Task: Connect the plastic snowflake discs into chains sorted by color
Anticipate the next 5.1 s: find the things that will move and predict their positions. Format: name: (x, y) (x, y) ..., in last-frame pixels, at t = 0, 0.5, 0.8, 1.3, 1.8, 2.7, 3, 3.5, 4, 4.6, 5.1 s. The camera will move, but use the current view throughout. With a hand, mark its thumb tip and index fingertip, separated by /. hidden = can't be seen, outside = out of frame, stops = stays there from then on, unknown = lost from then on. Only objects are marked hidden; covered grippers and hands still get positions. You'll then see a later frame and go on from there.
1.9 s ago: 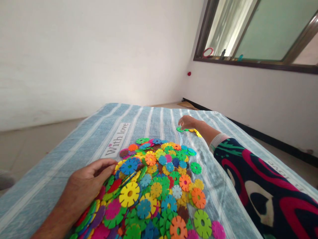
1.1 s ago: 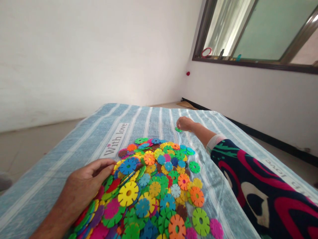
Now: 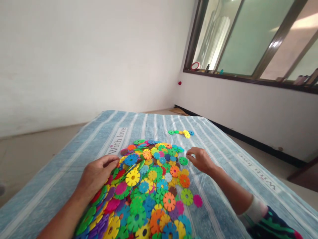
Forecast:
right hand: (189, 156)/(186, 158) (185, 164)/(184, 162) (185, 164)/(185, 163) (186, 164)/(185, 162) (186, 164)/(185, 164) (186, 163)/(185, 164) (186, 164)/(185, 165) (186, 164)/(185, 164) (186, 164)/(185, 164) (184, 164)/(184, 159) (182, 165)/(183, 162)

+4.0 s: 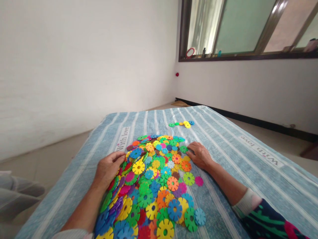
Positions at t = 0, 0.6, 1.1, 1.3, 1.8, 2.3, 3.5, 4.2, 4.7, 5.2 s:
large green snowflake disc: (183, 149) (183, 149) (184, 149) (183, 147) (172, 143) (187, 144) (173, 124) (171, 124) stops
right hand: (187, 152)/(186, 152) (185, 152)/(185, 148) (183, 153)/(185, 150) (182, 150)/(183, 147) (172, 147)/(170, 141) (186, 146)/(185, 139) (173, 128)/(171, 123) (170, 127)/(170, 123) (177, 120)/(176, 119) (185, 147)/(183, 148)

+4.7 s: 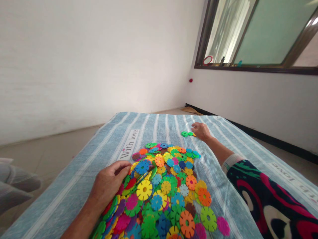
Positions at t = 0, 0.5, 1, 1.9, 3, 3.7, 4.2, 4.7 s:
right hand: (193, 129)/(191, 127) (203, 166)/(199, 165) (204, 179)/(201, 182) (206, 181)/(202, 183) stops

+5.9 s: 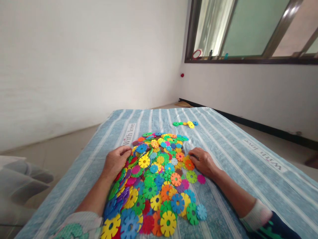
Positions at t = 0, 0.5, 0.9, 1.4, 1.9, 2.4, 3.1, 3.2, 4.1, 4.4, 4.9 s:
large yellow snowflake disc: (144, 161) (144, 161) (144, 161) (144, 161) (152, 159) (160, 157) (188, 136) (193, 131) (191, 126) stops
right hand: (191, 157)/(188, 159) (191, 158)/(189, 159) (191, 158)/(189, 159) (179, 159)/(177, 160) (144, 171)/(138, 169) (164, 161)/(156, 158) (187, 137)/(187, 133) (192, 133)/(192, 129) (190, 129)/(193, 124) (192, 137)/(194, 131) (189, 150)/(187, 149)

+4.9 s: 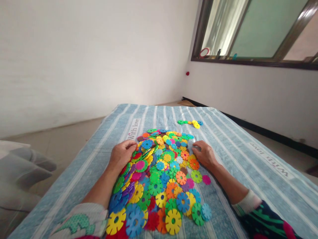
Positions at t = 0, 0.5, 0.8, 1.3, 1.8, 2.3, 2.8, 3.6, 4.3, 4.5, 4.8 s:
small yellow snowflake disc: hidden hidden hidden hidden (193, 146) (195, 147) (195, 147) (195, 146) (189, 122) stops
right hand: (193, 148)/(192, 147) (184, 164)/(183, 161) (185, 168)/(185, 163) (186, 159)/(187, 165) (194, 144)/(192, 149) (195, 148)/(193, 147) (194, 155)/(193, 153) (196, 145)/(194, 146) (191, 121)/(189, 122) stops

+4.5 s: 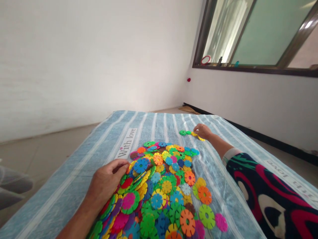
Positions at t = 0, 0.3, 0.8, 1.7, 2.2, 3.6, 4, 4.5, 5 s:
small yellow snowflake disc: (201, 183) (201, 183) (201, 183) (201, 183) (201, 183) (197, 135) (195, 134) stops
right hand: (196, 132)/(194, 133) (196, 132)/(193, 133) (199, 132)/(195, 131) (203, 178)/(200, 179) (205, 181)/(199, 180) (199, 134)/(197, 136) (196, 132)/(194, 133) (198, 131)/(196, 132) (194, 136)/(191, 137)

